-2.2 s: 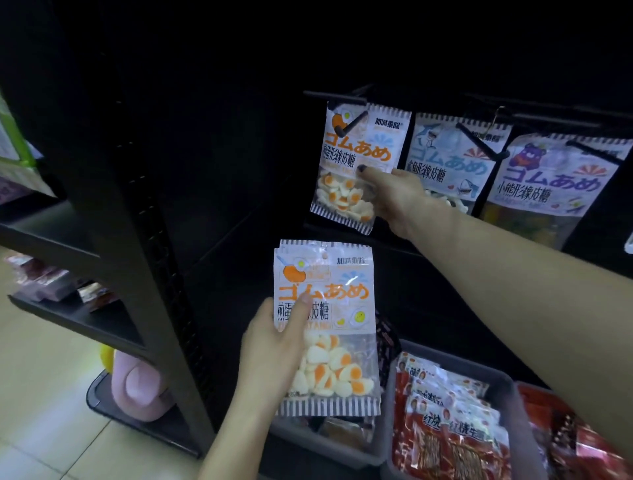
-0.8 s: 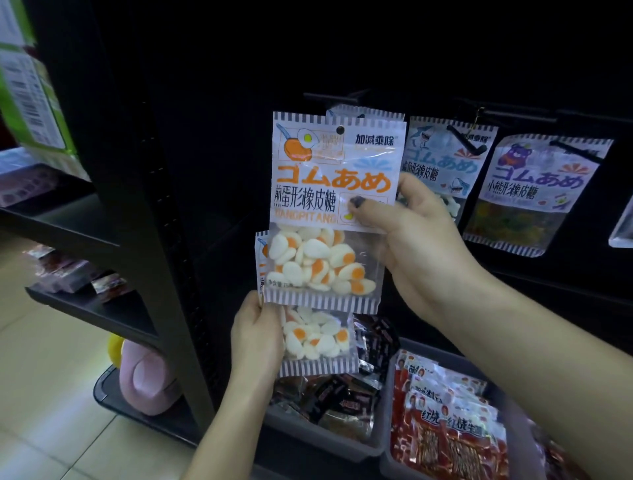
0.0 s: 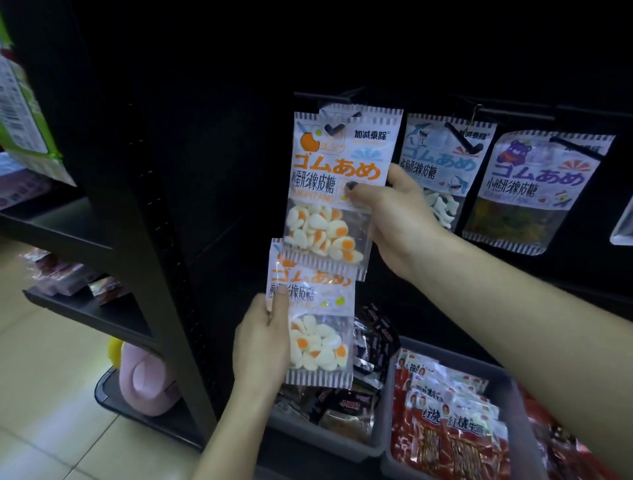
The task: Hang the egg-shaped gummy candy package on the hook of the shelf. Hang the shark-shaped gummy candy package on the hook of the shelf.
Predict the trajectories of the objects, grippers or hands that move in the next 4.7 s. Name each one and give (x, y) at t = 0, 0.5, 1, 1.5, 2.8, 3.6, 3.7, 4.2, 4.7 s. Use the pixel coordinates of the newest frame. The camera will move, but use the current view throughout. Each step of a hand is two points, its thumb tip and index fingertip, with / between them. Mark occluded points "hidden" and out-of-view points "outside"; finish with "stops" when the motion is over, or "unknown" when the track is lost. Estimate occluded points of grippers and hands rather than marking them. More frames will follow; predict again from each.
egg-shaped gummy candy package: (339, 191) (347, 167) (356, 168) (356, 168) (356, 168) hidden hidden hidden hidden
egg-shaped gummy candy package: (313, 315) (313, 310) (309, 297) (332, 232) (315, 219) (352, 169) (350, 168) (344, 179) (344, 179)
left hand: (278, 282)/(283, 319) (280, 277)/(284, 308) (275, 272)/(283, 303) (280, 230)/(285, 235) (265, 202)/(267, 217) (324, 271)/(310, 258) (336, 281)/(324, 266) outside/(487, 463) outside
right hand: (349, 200)/(349, 179) (356, 170)/(358, 167) (341, 256)/(334, 273) (338, 252)/(332, 231) (326, 224)/(316, 205) (351, 182)/(351, 179) (349, 183)/(352, 185) (460, 344)/(470, 321) outside

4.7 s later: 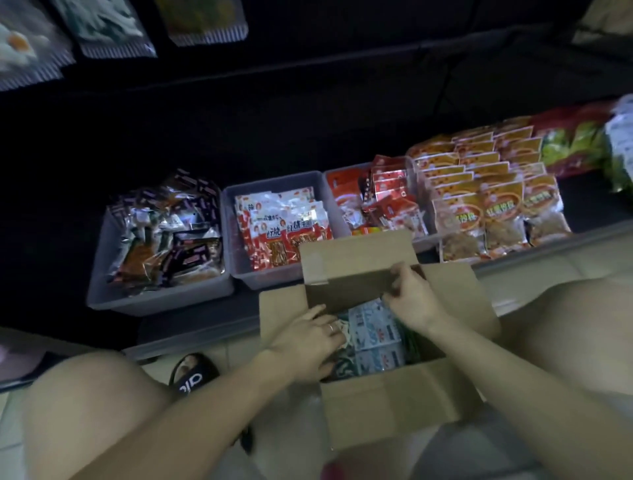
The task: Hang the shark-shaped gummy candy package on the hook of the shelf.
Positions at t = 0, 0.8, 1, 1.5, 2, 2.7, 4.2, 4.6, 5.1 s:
shark-shaped gummy candy package: hidden hidden hidden hidden hidden (299, 189) (151, 159) (11, 44) outside
shark-shaped gummy candy package: (366, 329) (358, 329) (353, 330) (355, 319) (357, 299) (256, 222) (94, 177) outside outside
shark-shaped gummy candy package: hidden hidden hidden hidden hidden (266, 170) (109, 120) (48, 167) (29, 157)
left hand: (331, 361)/(337, 336) (338, 365)/(329, 359) (339, 363)/(329, 358) (352, 371)/(350, 313) (348, 320)/(355, 300) (273, 224)/(281, 205) (82, 170)/(68, 157) outside outside
right hand: (384, 297)/(391, 278) (375, 338)/(383, 339) (373, 335)/(378, 340) (357, 335)/(343, 325) (360, 294)/(352, 297) (266, 308)/(290, 199) (170, 167)/(172, 151) (53, 74)/(59, 56) (10, 37)/outside

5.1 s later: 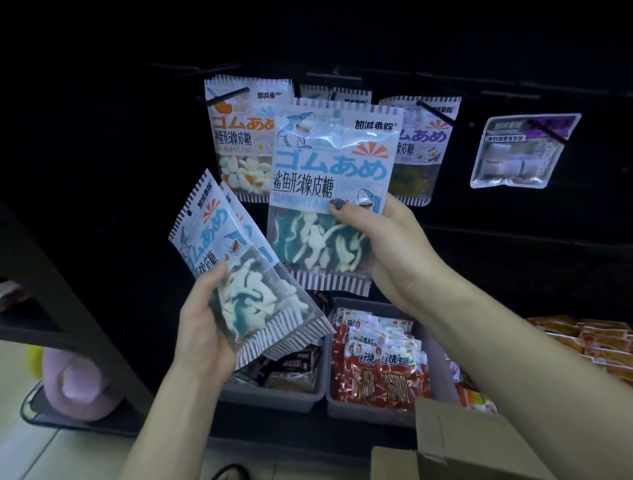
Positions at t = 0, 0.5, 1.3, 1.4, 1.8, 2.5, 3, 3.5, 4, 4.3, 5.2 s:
shark-shaped gummy candy package: (329, 196) (322, 183) (331, 147) (332, 144) (328, 143) (328, 143) (328, 143) (328, 143) hidden hidden hidden
shark-shaped gummy candy package: (237, 269) (239, 268) (268, 245) (271, 247) (279, 261) (313, 256) (320, 191) (323, 177) (328, 148) (329, 145) (332, 118)
shark-shaped gummy candy package: (284, 277) (296, 290) (313, 235) (315, 231) (296, 252) (263, 288) (274, 288) (280, 300) (277, 291) (280, 289) (317, 241)
left hand: (232, 264)/(252, 266) (243, 263)/(247, 258) (279, 257)/(271, 242) (283, 258)/(271, 240) (293, 263)/(273, 242) (241, 249)/(266, 250) (235, 250)/(252, 252) (247, 258)/(262, 263) (242, 254)/(257, 255) (247, 252)/(264, 254) (281, 232)/(288, 229)
right hand: (333, 212)/(331, 196) (322, 193)/(321, 186) (324, 156)/(334, 170) (327, 162)/(340, 179) (298, 213)/(298, 243) (335, 251)/(327, 240) (341, 204)/(336, 184) (337, 186)/(333, 177) (334, 159)/(337, 161) (329, 186)/(354, 195) (332, 226)/(327, 225)

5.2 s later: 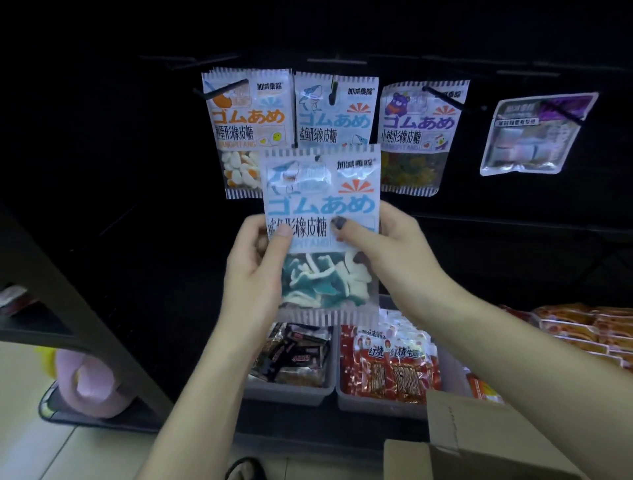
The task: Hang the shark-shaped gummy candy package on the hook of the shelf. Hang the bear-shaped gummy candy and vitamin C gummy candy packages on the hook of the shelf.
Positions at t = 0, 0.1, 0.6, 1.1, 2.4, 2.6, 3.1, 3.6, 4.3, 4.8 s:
shark-shaped gummy candy package: (322, 236) (324, 218) (322, 191) (326, 198) (323, 165) stops
bear-shaped gummy candy package: hidden hidden hidden hidden outside outside outside outside outside (490, 468)
left hand: (286, 228)/(293, 225) (284, 202)/(292, 205) (282, 164)/(286, 177) (291, 160)/(293, 178) (405, 339)/(392, 319) (448, 420)/(446, 395) outside outside outside outside/(468, 438)
right hand: (338, 221)/(333, 220) (344, 201)/(338, 200) (341, 167)/(332, 167) (347, 173)/(340, 173) (412, 260)/(419, 268) (477, 366)/(484, 369) outside outside outside outside

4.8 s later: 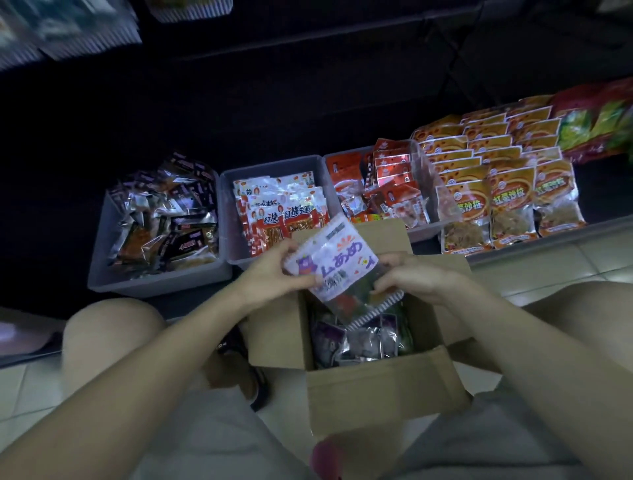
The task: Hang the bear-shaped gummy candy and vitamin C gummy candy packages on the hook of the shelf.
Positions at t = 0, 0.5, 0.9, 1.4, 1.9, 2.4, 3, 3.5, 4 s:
bear-shaped gummy candy package: (343, 272) (291, 226) (308, 232) (302, 227) (306, 228) (303, 222) (285, 212) (250, 222) (272, 274)
silver vitamin C gummy package: hidden hidden hidden hidden hidden hidden (325, 315) (340, 276) (215, 145)
silver vitamin C gummy package: hidden hidden hidden hidden hidden hidden hidden (357, 321) (220, 220)
bunch of silver vitamin C gummy packages: hidden hidden hidden hidden hidden hidden hidden (396, 316) (285, 228)
left hand: (319, 283)/(310, 256) (273, 203)/(278, 197) (290, 204)/(293, 198) (283, 196)/(282, 194) (291, 196)/(290, 192) (288, 193)/(287, 190) (269, 177)/(262, 162) (223, 204)/(241, 203) (136, 162)/(223, 167)
right hand: (375, 293)/(360, 280) (351, 297)/(345, 259) (356, 343)/(357, 319) (351, 333)/(355, 324) (331, 324)/(331, 320) (322, 323)/(324, 320) (339, 316)/(342, 319) (373, 282)/(384, 288) (255, 172)/(274, 185)

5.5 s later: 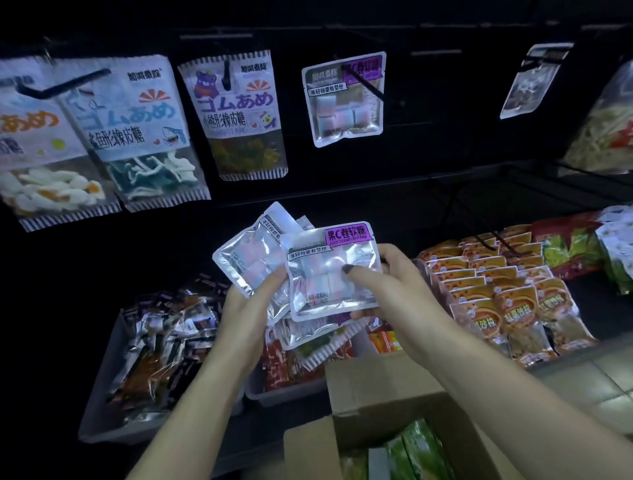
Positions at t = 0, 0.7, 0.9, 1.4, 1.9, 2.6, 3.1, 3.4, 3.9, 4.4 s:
bear-shaped gummy candy package: (326, 346) (353, 314) (358, 313) (324, 328) (330, 322) (334, 307) (336, 320) (351, 338) (325, 330) (318, 323)
silver vitamin C gummy package: (333, 270) (403, 161) (406, 156) (403, 153) (385, 141) (351, 102) (355, 93) stops
silver vitamin C gummy package: (259, 259) (277, 231) (282, 228) (313, 242) (317, 235) (299, 219) (305, 226) (312, 233) (378, 191) (384, 162)
bunch of silver vitamin C gummy packages: (302, 327) (327, 279) (332, 276) (340, 293) (344, 287) (331, 268) (332, 282) (342, 295) (311, 260) (306, 251)
left hand: (290, 266)/(289, 252) (298, 226)/(273, 221) (300, 226)/(277, 214) (331, 257)/(334, 246) (333, 252)/(334, 248) (314, 236)/(314, 223) (318, 240)/(316, 224) (325, 242)/(320, 230) (306, 246)/(297, 248) (297, 239)/(289, 233)
right hand: (348, 270)/(349, 256) (411, 173)/(409, 155) (415, 168)/(410, 154) (415, 165)/(408, 152) (395, 152)/(388, 143) (358, 106)/(359, 115) (345, 197)/(354, 192) (336, 244)/(349, 240) (393, 196)/(398, 184) (399, 143)/(395, 135)

